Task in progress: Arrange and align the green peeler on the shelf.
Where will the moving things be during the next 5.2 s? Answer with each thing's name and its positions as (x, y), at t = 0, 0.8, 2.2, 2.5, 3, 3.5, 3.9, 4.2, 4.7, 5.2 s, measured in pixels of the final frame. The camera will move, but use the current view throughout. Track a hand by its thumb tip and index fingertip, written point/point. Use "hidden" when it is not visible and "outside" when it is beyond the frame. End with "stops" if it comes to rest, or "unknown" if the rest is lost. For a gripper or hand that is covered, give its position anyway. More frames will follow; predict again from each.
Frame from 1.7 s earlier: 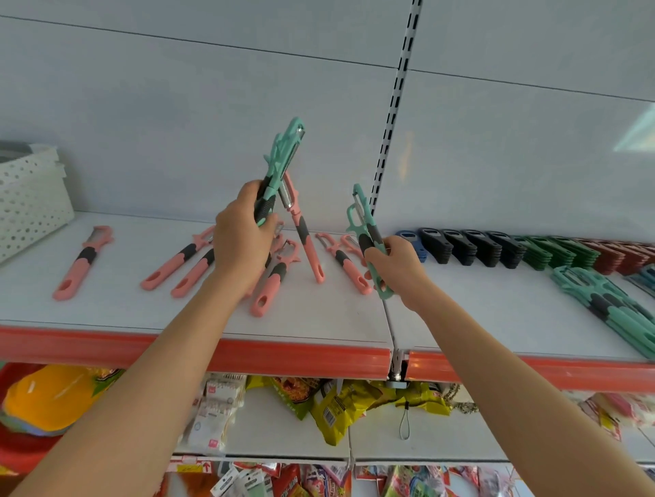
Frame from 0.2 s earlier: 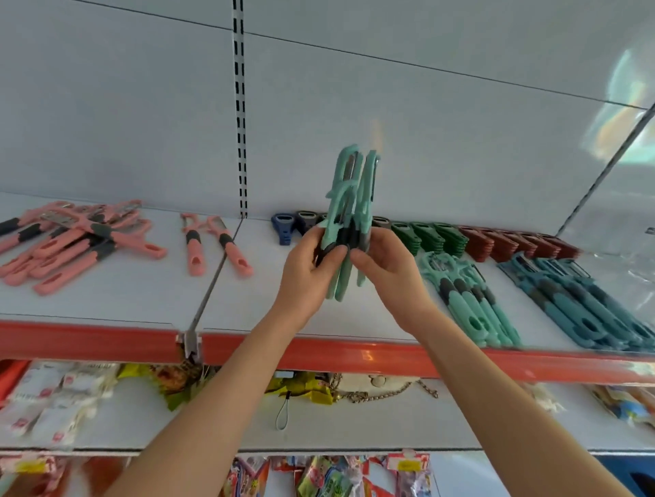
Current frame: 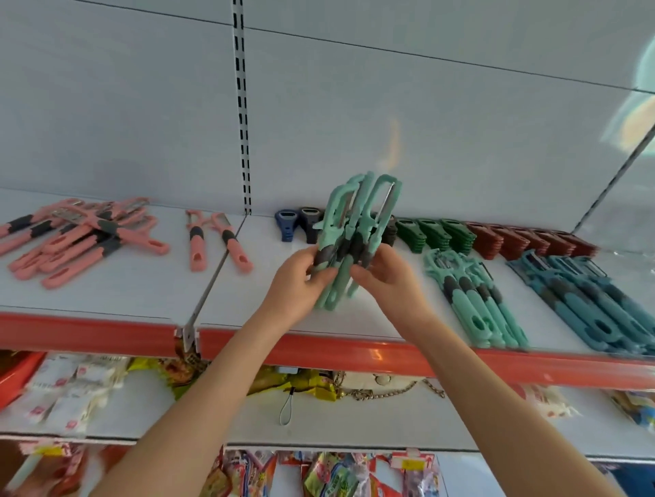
bunch of mint green peelers: (353, 234) (468, 258) (452, 293) (458, 294) (462, 294) (459, 290) stops
left hand: (337, 264)/(341, 251) (479, 282)/(478, 274) (460, 277)/(436, 264) (465, 264)/(445, 269) (490, 307)/(485, 282) (490, 338)/(480, 287) (488, 333)/(483, 294) (489, 330)/(480, 299) (496, 341)/(482, 295) (495, 337)/(480, 305)
right hand: (348, 266)/(349, 252) (479, 271)/(470, 271) (492, 292)/(498, 280) (502, 290)/(507, 290) (509, 357)/(498, 296) (504, 346)/(495, 295) (507, 338)/(495, 296) (507, 337)/(495, 297) (514, 337)/(499, 294) (502, 337)/(495, 297)

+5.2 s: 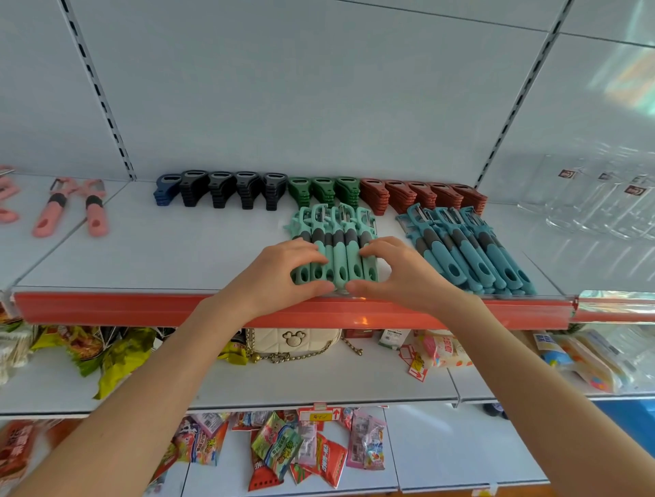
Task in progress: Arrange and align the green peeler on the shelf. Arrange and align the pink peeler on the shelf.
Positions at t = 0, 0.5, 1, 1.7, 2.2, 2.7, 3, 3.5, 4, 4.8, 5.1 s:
bunch of pink peelers: hidden outside outside outside outside outside (30, 210) (1, 200) (13, 147) (30, 171) (20, 175)
left hand: (332, 284)/(330, 255) (261, 252)/(261, 220) outside outside outside outside outside outside outside outside outside
right hand: (343, 284)/(354, 247) (316, 223)/(322, 202) (23, 227)/(57, 206) (36, 211)/(48, 215) outside outside (2, 195)/(12, 204) (2, 195)/(9, 199) outside outside outside

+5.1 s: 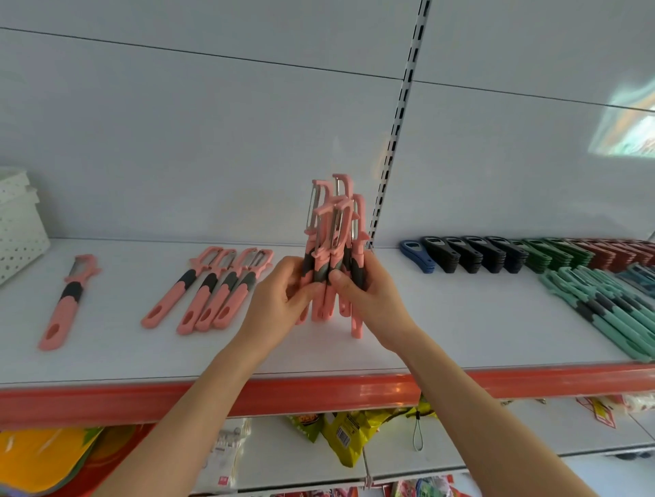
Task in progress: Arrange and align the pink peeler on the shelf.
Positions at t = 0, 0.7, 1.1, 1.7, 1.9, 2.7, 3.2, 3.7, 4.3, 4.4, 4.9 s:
bunch of pink peelers: (336, 254) (355, 258) (426, 271) (493, 310) (490, 310) (496, 304) (495, 307) stops
left hand: (321, 282)/(316, 266) (333, 273)/(334, 249) (423, 282)/(417, 271) (523, 316)/(524, 323) (523, 312)/(523, 322) (518, 303)/(497, 297) (543, 335)/(522, 308) (549, 338)/(540, 306) (551, 343)/(538, 308) (549, 341)/(534, 305) (537, 336)/(530, 307)
right hand: (332, 271)/(335, 265) (349, 264)/(349, 265) (429, 266)/(424, 279) (519, 299)/(516, 322) (522, 303)/(520, 321) (533, 303)/(565, 317) (551, 321)/(544, 307) (541, 311)/(539, 312) (543, 316)/(535, 315) stops

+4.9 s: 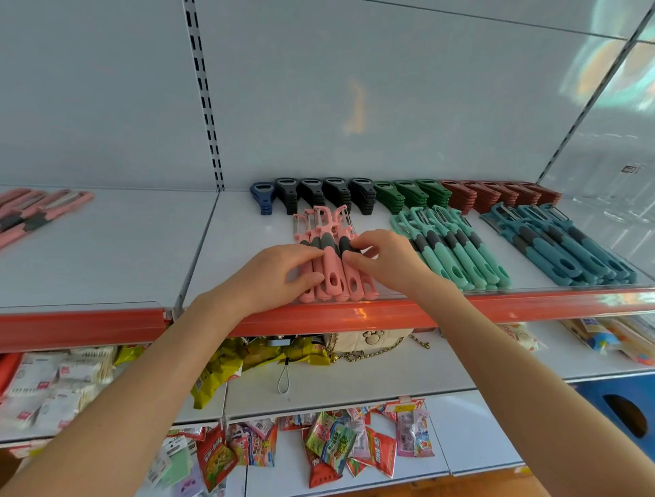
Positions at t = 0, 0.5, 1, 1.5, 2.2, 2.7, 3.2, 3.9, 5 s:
bunch of pink peelers: (331, 251) (314, 236) stops
bunch of pink peelers: (31, 215) (31, 215) (31, 215) (31, 215) (71, 221) (71, 223) (86, 204) (61, 181) (2, 185)
left hand: (322, 270)/(330, 242) (269, 244)/(264, 224) outside outside outside outside outside outside outside
right hand: (344, 250)/(348, 248) (313, 216)/(315, 210) (46, 224)/(70, 210) outside (17, 230)/(36, 221) (17, 229)/(25, 226) (29, 216)/(32, 229) outside outside

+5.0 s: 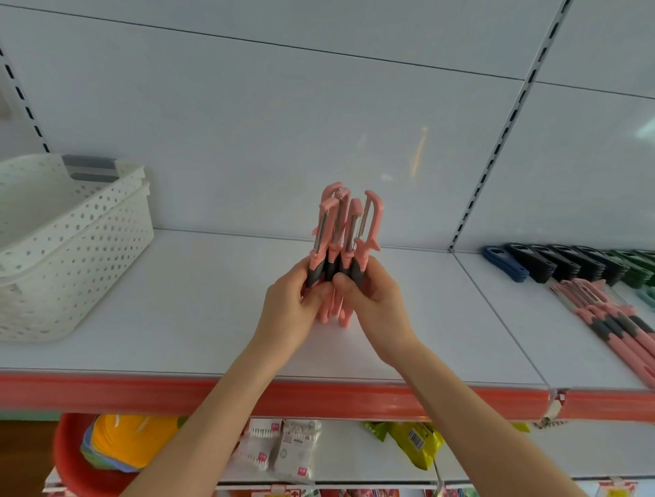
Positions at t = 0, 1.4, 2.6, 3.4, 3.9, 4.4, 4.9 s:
bunch of pink peelers: (612, 326) (612, 326) (612, 326) (612, 326) (612, 326) outside outside
bunch of pink peelers: (340, 251) outside (646, 315) (622, 326) (620, 327) (647, 333) (652, 334)
left hand: (328, 279)/(334, 273) outside outside outside/(613, 299) (647, 323)/(604, 308) outside outside/(649, 315)
right hand: (339, 278)/(334, 268) outside outside outside outside/(653, 324) outside outside

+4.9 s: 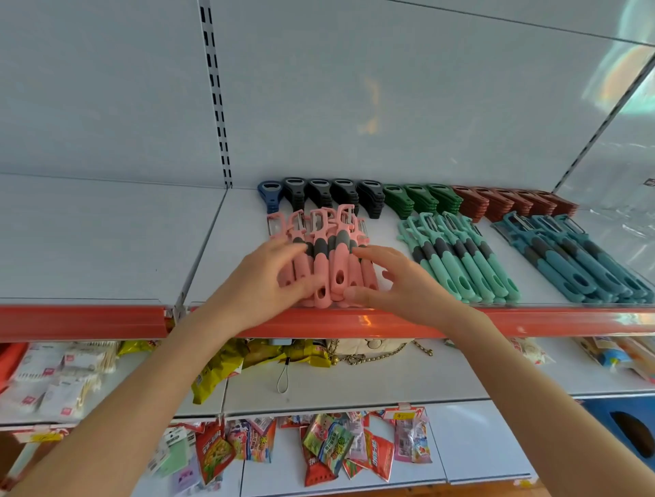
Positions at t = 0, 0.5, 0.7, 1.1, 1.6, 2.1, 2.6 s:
left hand: (326, 275)/(315, 231) (331, 295)/(321, 236) (342, 306)/(332, 243) (329, 299)/(331, 243) (325, 299)/(326, 248) (316, 294)/(317, 248) (317, 281)/(315, 248)
right hand: (339, 294)/(343, 246) (336, 296)/(340, 242) (338, 291)/(337, 243) (342, 294)/(335, 252) (354, 305)/(344, 252) (352, 298)/(343, 254) (352, 297)/(343, 258)

